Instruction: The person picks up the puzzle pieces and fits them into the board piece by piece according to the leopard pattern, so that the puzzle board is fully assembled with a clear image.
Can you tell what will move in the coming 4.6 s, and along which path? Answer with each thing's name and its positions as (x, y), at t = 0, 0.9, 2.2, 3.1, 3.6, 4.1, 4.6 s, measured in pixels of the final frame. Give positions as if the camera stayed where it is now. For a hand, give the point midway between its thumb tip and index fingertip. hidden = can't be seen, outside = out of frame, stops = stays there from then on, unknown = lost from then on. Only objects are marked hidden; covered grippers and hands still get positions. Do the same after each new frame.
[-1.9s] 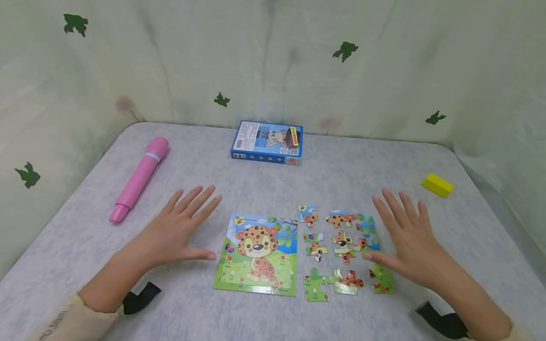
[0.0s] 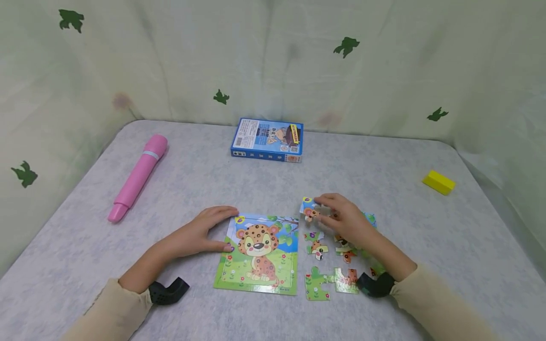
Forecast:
sun and ear puzzle piece: (311, 208) (248, 232) (242, 224) stops
spotted forehead puzzle piece: (340, 217) (340, 217) (340, 217) (340, 217) (340, 215) (331, 209) (271, 219)
right hand: (306, 209) (243, 231) (268, 219) (341, 212) (339, 217) (330, 213) (272, 222)

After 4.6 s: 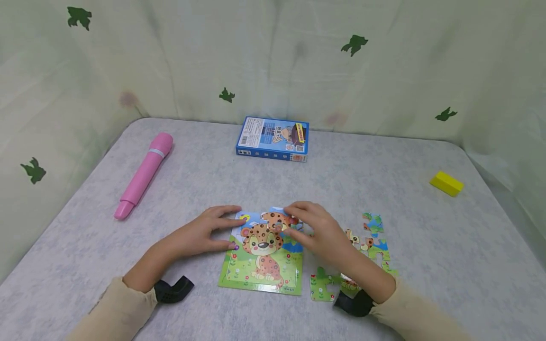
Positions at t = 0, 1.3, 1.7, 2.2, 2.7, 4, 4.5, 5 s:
spotted forehead puzzle piece: (277, 219) (265, 227) stops
sky and leaves puzzle piece: (373, 224) (373, 224) (373, 224) (373, 224) (373, 222) (322, 232) (287, 229) (288, 228)
left hand: (234, 234) (243, 238) (243, 238) (243, 238) (243, 238) (255, 241) (264, 245) (270, 248)
right hand: (277, 222) (262, 232) (296, 217) (363, 210) (364, 223) (311, 234) (281, 236) (277, 234)

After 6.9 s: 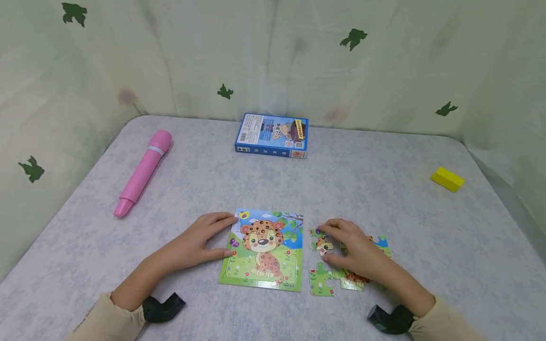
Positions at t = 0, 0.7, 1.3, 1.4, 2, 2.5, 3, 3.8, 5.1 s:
butterfly and eye puzzle piece: (322, 242) (325, 234) (295, 235) (287, 236) (250, 242) stops
right hand: (311, 242) (314, 234) (280, 232) (273, 232) (240, 241) (242, 241) (242, 244) (321, 224) (330, 241)

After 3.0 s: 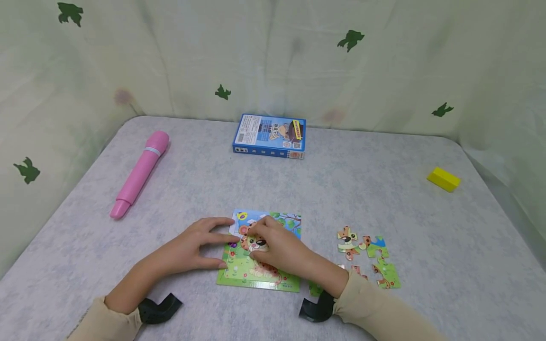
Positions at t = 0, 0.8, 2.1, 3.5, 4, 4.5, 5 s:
leopard nose puzzle piece: (348, 241) (348, 241) (344, 239) (264, 246) stops
right hand: (241, 244) (319, 224) (329, 241) (250, 249) (258, 242) (328, 235) (367, 237)

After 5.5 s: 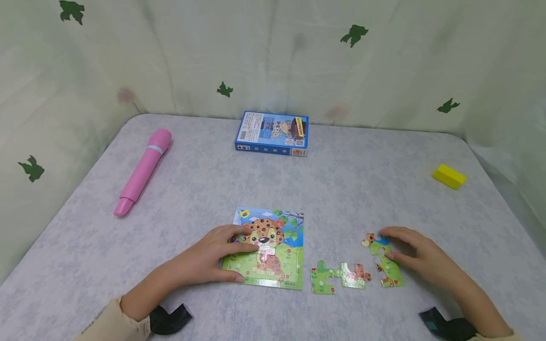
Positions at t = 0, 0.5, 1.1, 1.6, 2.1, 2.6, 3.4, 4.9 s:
blue and green puzzle piece: (379, 243) (375, 236) (319, 246) (289, 243) stops
green grass puzzle piece: (322, 279) (322, 279) (322, 279) (322, 279) (322, 279) (322, 279) (321, 277) (248, 260)
left hand: (243, 265) (243, 264) (250, 263) (263, 255) (262, 256) (255, 252) (230, 246) (222, 254)
right hand: (373, 244) (372, 241) (319, 252) (284, 247) (282, 247) (286, 247) (310, 274) (240, 259)

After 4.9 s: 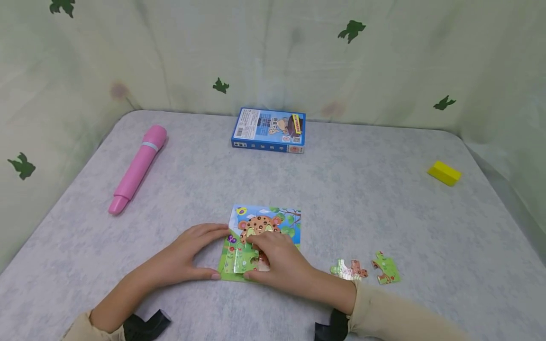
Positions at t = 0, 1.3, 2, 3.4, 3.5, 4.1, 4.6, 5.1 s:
leopard body puzzle piece: (349, 271) (349, 271) hidden (346, 267) (345, 267) (289, 261) (264, 262) (261, 262)
right hand: (237, 257) (233, 257) (292, 246) (337, 268) (336, 268) (280, 262) (251, 264) (248, 266)

